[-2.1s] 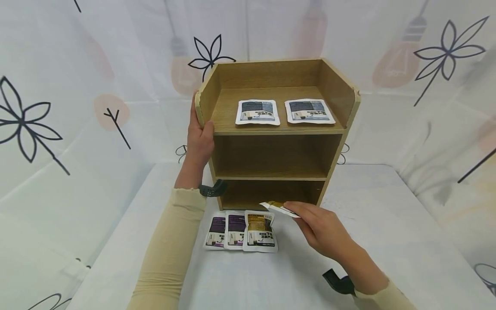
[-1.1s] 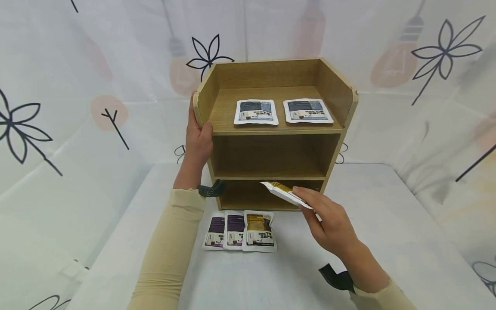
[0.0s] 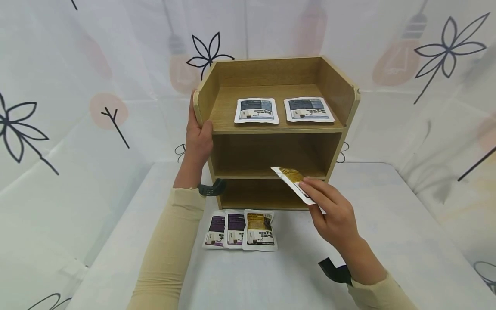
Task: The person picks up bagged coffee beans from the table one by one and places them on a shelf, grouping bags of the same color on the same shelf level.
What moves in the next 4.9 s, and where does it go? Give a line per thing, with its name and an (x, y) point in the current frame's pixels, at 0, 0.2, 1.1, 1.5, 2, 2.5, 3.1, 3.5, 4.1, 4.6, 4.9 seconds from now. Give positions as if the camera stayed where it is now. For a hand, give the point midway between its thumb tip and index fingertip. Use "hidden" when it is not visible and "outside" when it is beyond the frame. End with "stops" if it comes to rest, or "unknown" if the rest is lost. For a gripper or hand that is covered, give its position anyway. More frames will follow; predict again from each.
yellow and white coffee bag: (295, 183) (297, 183) (303, 181) (302, 179) (301, 173) (300, 169) (299, 162) stops
right hand: (311, 191) (312, 191) (309, 189) (308, 189) (305, 187) (303, 184) (302, 179) (301, 176) (301, 174) (301, 184) (297, 193)

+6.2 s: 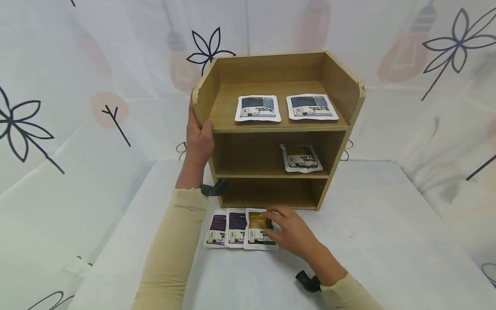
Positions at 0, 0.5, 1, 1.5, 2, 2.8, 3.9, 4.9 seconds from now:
yellow and white coffee bag: (260, 229) (260, 229) (260, 229) (262, 229) (260, 227) (261, 223) (260, 210) (258, 189)
right hand: (270, 225) (264, 235) (263, 243) (266, 239) (266, 234) (272, 224) (274, 213) (279, 192)

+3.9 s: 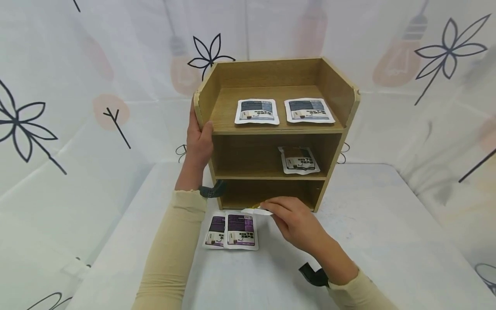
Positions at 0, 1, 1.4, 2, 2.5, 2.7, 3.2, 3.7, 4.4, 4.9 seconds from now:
yellow and white coffee bag: (259, 209) (258, 188) (258, 183) (256, 179) (257, 179) (258, 178) (257, 172) (256, 170) (253, 164) (251, 161)
right hand: (273, 213) (277, 192) (275, 189) (269, 187) (267, 187) (267, 188) (262, 186) (261, 183) (255, 177) (253, 174)

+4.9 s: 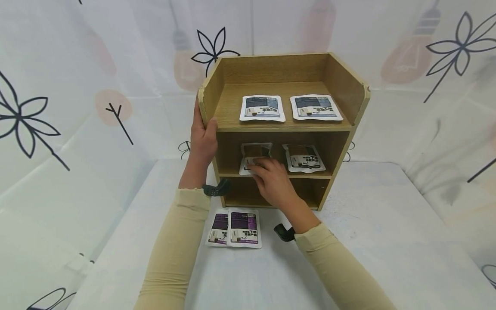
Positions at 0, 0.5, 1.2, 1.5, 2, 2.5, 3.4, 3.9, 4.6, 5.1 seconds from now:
purple and white coffee bag: (244, 228) (244, 228) (244, 228) (244, 228) (244, 228) (244, 228) (244, 227) (244, 226) (246, 223) (255, 216)
right hand: (258, 172) (258, 169) (256, 178) (255, 189) (249, 211) (245, 225) (246, 237) (251, 231) (255, 224) (264, 217)

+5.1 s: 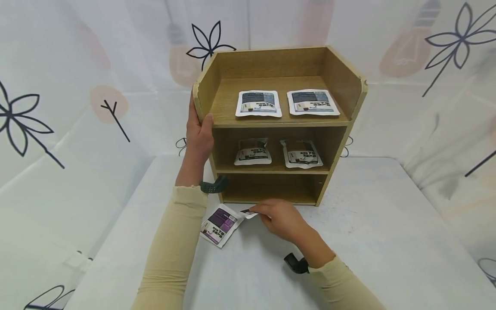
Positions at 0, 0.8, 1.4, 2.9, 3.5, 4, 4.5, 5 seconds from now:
purple and white coffee bag: (252, 213) (269, 201) (284, 198) (293, 189) stops
right hand: (261, 214) (282, 203) (295, 200) (298, 201) (298, 196) (296, 197) (287, 199) (273, 203)

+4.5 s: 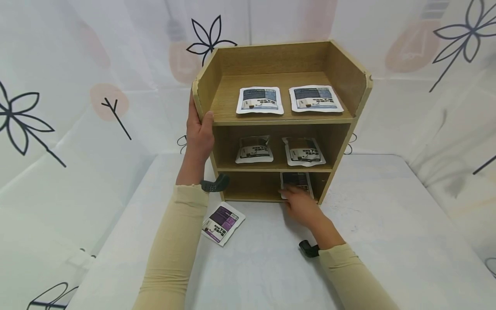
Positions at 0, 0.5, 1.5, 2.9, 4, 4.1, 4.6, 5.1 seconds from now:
purple and white coffee bag: (222, 224) (222, 224) (222, 224) (222, 224) (222, 218) (223, 217) (230, 217) (243, 207)
right hand: (289, 198) (275, 202) (247, 214) (220, 238) (229, 228) (231, 225) (241, 217) (254, 206)

